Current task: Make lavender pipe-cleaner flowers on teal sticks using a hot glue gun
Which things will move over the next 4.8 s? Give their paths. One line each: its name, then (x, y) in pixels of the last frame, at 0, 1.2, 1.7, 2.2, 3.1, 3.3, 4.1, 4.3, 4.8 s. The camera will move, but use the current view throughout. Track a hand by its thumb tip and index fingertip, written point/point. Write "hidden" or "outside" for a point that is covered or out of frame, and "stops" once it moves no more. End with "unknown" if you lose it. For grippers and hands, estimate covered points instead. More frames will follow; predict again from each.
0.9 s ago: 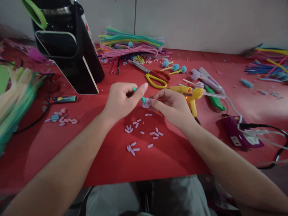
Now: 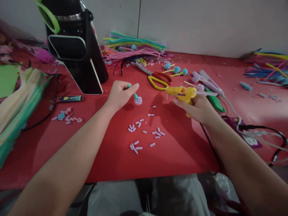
yellow hot glue gun: (184, 95) (164, 99) (165, 100) (176, 95) (189, 97) stops
short lavender pipe-cleaner piece: (154, 133) (154, 133) (154, 133) (154, 133) (154, 133) (154, 133) (156, 117) (155, 111) (154, 110)
right hand: (145, 96)/(145, 94) (128, 104)/(130, 105) (128, 103)/(133, 106) (139, 97)/(138, 94) (140, 125)/(139, 127) (121, 113)/(134, 119) (126, 112)/(130, 115) (125, 106)/(130, 111) (126, 109)/(122, 105)

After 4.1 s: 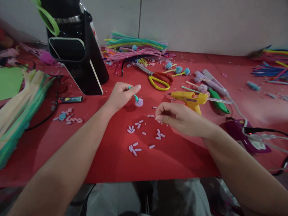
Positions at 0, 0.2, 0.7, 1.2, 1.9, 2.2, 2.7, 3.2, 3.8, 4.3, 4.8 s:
lavender flower on teal stick: (138, 101) (138, 101) (139, 100) (138, 101) (145, 106) (146, 107) (147, 109) (147, 109) (150, 107) stops
short lavender pipe-cleaner piece: (157, 119) (156, 113) (154, 112) (153, 109) (152, 106) (151, 106) (151, 108) (151, 108) hidden hidden hidden
left hand: (113, 82)/(97, 94) (113, 82)/(98, 95) (112, 82)/(98, 95) (113, 82)/(98, 95) (119, 87)/(101, 96) (119, 88)/(101, 97) (121, 89)/(102, 99) (121, 87)/(103, 97) (122, 86)/(102, 98) (123, 88)/(104, 100) (125, 88)/(105, 100)
right hand: (125, 113)/(130, 116) (124, 107)/(130, 112) (125, 111)/(122, 106) (124, 105)/(123, 104) (125, 103)/(127, 108) (124, 102)/(128, 109) (122, 103)/(129, 112) (121, 105)/(130, 113) (123, 103)/(126, 102) (123, 104)/(127, 103) (123, 105)/(128, 104)

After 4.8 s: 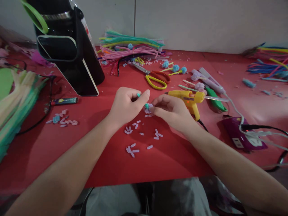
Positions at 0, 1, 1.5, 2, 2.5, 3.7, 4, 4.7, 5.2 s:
lavender flower on teal stick: (148, 108) (150, 101) (147, 99) (147, 101) (144, 103) (138, 105) stops
yellow hot glue gun: (190, 98) (190, 98) (190, 98) (190, 98) (189, 98) (168, 109) (167, 110) (179, 103) (188, 99)
left hand: (121, 88)/(101, 101) (120, 86)/(103, 100) (115, 88)/(106, 99) (115, 91)/(109, 95) (114, 89)/(107, 94) (115, 87)/(109, 96) (115, 87)/(109, 96) (111, 82)/(108, 93) (112, 83)/(109, 93)
right hand: (120, 106)/(125, 104) (126, 100)/(125, 94) (128, 100)/(126, 94) (155, 124)/(165, 131) (144, 98)/(142, 93) (128, 111)/(121, 103) (128, 111)/(121, 103) unknown

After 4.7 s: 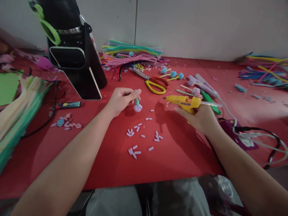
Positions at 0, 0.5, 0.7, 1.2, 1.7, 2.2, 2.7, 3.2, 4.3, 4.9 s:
yellow hot glue gun: (174, 107) (182, 103) stops
short lavender pipe-cleaner piece: (138, 129) (138, 129) (139, 126) (143, 118) (147, 109) (146, 110) (142, 107) (140, 109) hidden hidden
left hand: (113, 88)/(109, 97) (114, 88)/(110, 97) (113, 88)/(110, 97) (114, 88)/(110, 98) (114, 89)/(110, 97) (117, 88)/(113, 98) (119, 92)/(110, 102) (117, 91)/(113, 101) (124, 86)/(117, 101) (124, 86)/(118, 100)

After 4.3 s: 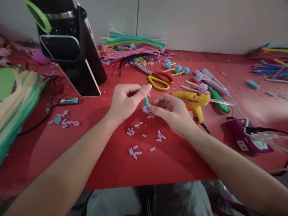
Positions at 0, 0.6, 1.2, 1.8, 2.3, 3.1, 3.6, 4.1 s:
lavender flower on teal stick: (147, 106) (148, 106) (148, 106) (140, 102) stops
yellow hot glue gun: (194, 101) (194, 101) (194, 101) (194, 101) (194, 101) (173, 106) (169, 106) (168, 106)
short lavender pipe-cleaner piece: (153, 117) (153, 117) (153, 117) (156, 120) (170, 125) stops
left hand: (128, 81)/(119, 98) (128, 81)/(120, 97) (129, 80)/(117, 100) (118, 76)/(109, 94) (114, 78)/(109, 91) (112, 79)/(101, 93) stops
right hand: (119, 102)/(127, 101) (120, 101)/(129, 102) (121, 100)/(131, 101) (124, 106)/(127, 105) (169, 128)/(183, 129) (134, 108)/(137, 115) stops

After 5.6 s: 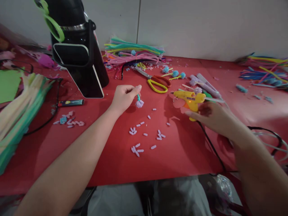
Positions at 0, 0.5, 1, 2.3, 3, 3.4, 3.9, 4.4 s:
lavender flower on teal stick: (140, 101) (138, 103) (138, 103) (144, 109) (145, 111) (144, 106) (147, 103) (149, 105)
short lavender pipe-cleaner piece: (149, 117) (146, 117) (152, 109) (150, 107) (148, 111) hidden hidden hidden
left hand: (114, 81)/(107, 94) (115, 83)/(109, 95) (116, 83)/(110, 96) (124, 89)/(112, 101) (124, 91)/(110, 101) (122, 85)/(113, 99) (124, 80)/(119, 95) (126, 83)/(121, 99)
right hand: (160, 110)/(177, 114) (120, 114)/(123, 115) (127, 105)/(123, 104) (130, 105)/(128, 106) (129, 108)/(125, 112) (131, 106)/(127, 108) (125, 103)/(126, 101) (124, 102)/(131, 101)

